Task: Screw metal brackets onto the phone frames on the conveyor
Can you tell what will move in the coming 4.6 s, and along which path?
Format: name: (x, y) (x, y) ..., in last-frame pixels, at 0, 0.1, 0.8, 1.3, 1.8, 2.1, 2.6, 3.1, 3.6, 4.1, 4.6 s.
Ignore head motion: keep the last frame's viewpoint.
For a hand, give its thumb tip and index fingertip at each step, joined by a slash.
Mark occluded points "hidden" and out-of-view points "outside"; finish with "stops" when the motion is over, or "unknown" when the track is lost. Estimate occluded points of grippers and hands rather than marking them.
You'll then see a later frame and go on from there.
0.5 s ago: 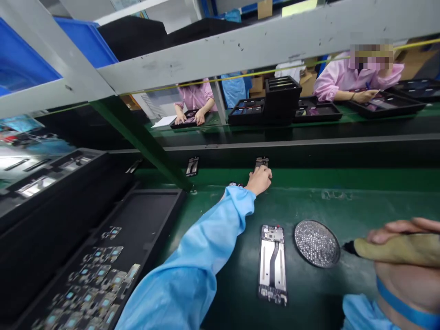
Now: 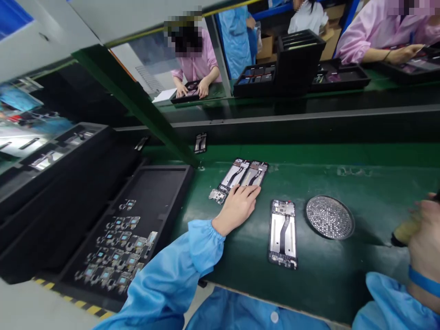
phone frame with black flex cable: (254, 178) (252, 177) (245, 176) stops
small board with silver metal bracket: (283, 208) (283, 208) (283, 208) (283, 208) (283, 205) (283, 206) (284, 208) (284, 209) (283, 231) (284, 240) (286, 241)
left hand: (254, 200)/(261, 189) (252, 199)/(259, 188) (283, 216)/(284, 197) (283, 216)/(284, 197) (283, 215)/(286, 196) (284, 214)/(286, 197) (285, 215)/(287, 198) (285, 217)/(290, 203) (262, 203)/(267, 199) stops

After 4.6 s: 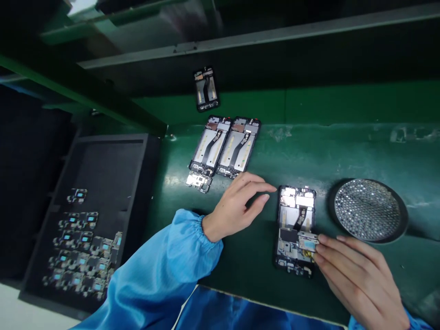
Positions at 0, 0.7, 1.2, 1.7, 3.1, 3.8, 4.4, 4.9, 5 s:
small board with silver metal bracket: (299, 241) (295, 246) (296, 251) (294, 245) (301, 229) stops
left hand: (266, 196)/(275, 190) (292, 244)/(295, 243) (294, 251)/(292, 246) (263, 225)/(260, 228) (287, 191)/(287, 186) (283, 180)/(283, 181) (288, 186)/(284, 188) (281, 189)/(287, 185) (279, 191)/(288, 186)
right hand: (328, 264)/(311, 256) (325, 263)/(307, 258) (324, 265)/(305, 263) (320, 249)/(312, 254) (322, 242)/(319, 237) (322, 244)/(317, 237) (322, 245)/(317, 235) (319, 245)/(314, 233) (319, 244)/(314, 232)

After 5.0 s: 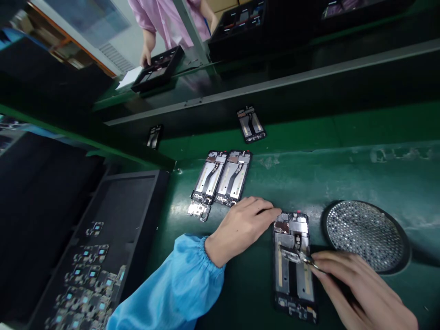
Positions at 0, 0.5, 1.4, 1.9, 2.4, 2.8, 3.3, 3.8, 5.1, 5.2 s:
phone frame with black flex cable: (251, 125) (251, 125) (251, 125) (251, 125) (251, 125) (251, 125) (251, 125) (283, 115) (239, 169) (237, 169)
small board with silver metal bracket: (298, 257) (293, 269) (284, 238) (288, 237) (287, 234) (288, 234) (292, 242) stops
left hand: (272, 217)/(281, 211) (273, 254)/(284, 239) (274, 236)/(282, 227) (284, 237)/(293, 228) (284, 236)/(294, 225) (284, 240)/(294, 225) (303, 171)/(308, 159) (301, 134)/(304, 127) (251, 194)/(253, 176) (248, 193)/(251, 176)
right hand: (321, 277)/(314, 262) (316, 269)/(314, 263) (314, 261)/(306, 247) (315, 269)/(304, 255) (302, 259)/(297, 242) (301, 259)/(293, 241) unknown

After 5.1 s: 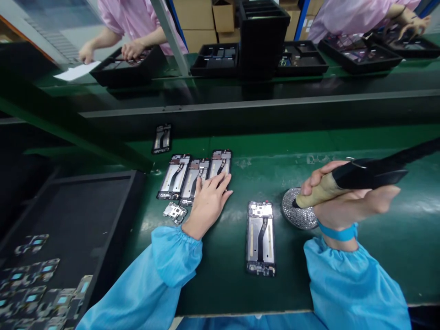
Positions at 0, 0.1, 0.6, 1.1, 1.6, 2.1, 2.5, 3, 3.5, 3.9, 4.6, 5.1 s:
electric screwdriver with tape-wrapped grip: (337, 182) (335, 182) (331, 183) (325, 190) (319, 191) (337, 187) (338, 196) (311, 194) (355, 190) (340, 187) (313, 205) (321, 200)
left hand: (229, 190)/(231, 176) (227, 189)/(229, 176) (262, 222)/(264, 216) (266, 224)/(266, 219) (266, 224)/(266, 219) (264, 223)/(266, 217) (253, 224)/(260, 215) (255, 224)/(260, 215) (252, 222)/(260, 215) (250, 223)/(259, 216) (254, 224)/(261, 215) (276, 281)/(272, 259)
right hand: (399, 183)/(326, 175) (394, 181)/(324, 174) (326, 186)/(314, 177) (316, 196)/(300, 180) (306, 203)/(293, 185) (337, 195)/(311, 178) (341, 209)/(304, 186) (298, 203)/(280, 187) (366, 201)/(319, 183) (340, 191)/(313, 178) (298, 214)/(276, 197) (327, 216)/(292, 192)

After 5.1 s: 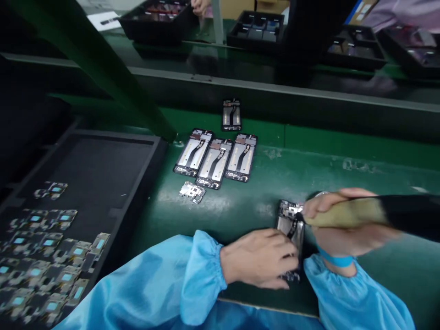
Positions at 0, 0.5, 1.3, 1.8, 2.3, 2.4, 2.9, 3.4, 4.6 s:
electric screwdriver with tape-wrapped grip: (364, 211) (398, 198) (381, 200) (371, 200) (377, 198) (376, 198) (378, 197) stops
phone frame with black flex cable: (291, 238) (378, 138) stops
phone frame with black flex cable: (241, 157) (241, 157) (268, 216) (288, 245) stops
small board with silver metal bracket: (291, 211) (377, 125) stops
small board with silver metal bracket: (192, 192) (192, 192) (192, 192) (215, 211) (233, 209) (253, 202) (275, 193) (274, 193) (291, 216)
left hand: (291, 280)/(288, 257) (293, 168)/(300, 158) (247, 234)/(253, 224) (212, 216)/(216, 201) (231, 216)/(235, 204) (246, 209)/(251, 200) (271, 200)/(275, 192) (268, 198)/(275, 193) (288, 223)/(295, 216)
right hand: (408, 235)/(350, 196) (420, 207)/(372, 189) unknown

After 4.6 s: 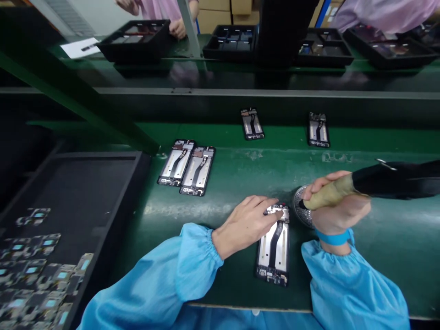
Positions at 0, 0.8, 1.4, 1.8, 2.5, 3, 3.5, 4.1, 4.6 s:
electric screwdriver with tape-wrapped grip: (344, 188) (338, 194) (351, 188) (359, 201) (307, 198) (363, 186) (371, 204) (311, 207) (365, 201)
phone frame with black flex cable: (274, 245) (274, 245) (274, 245) (274, 245) (274, 245) (274, 245) (274, 245) (274, 245) (275, 226)
small board with silver metal bracket: (277, 214) (278, 211) (278, 211) (278, 211) (278, 211) (278, 211) (278, 211) (278, 211) (273, 199)
left hand: (274, 221)/(281, 214) (276, 222)/(285, 212) (269, 218)/(276, 211) (263, 219)/(269, 213) (265, 220)/(269, 213) (260, 217)/(267, 213) (262, 219)/(268, 213) (265, 220)/(270, 211) (280, 259)/(279, 239)
right hand: (366, 199)/(329, 178) (361, 208)/(320, 186) (376, 198)/(332, 180) (399, 219)/(338, 183) (322, 213)/(289, 190) (395, 197)/(347, 176) (402, 217)/(352, 184) (331, 213)/(293, 197) (389, 209)/(340, 186)

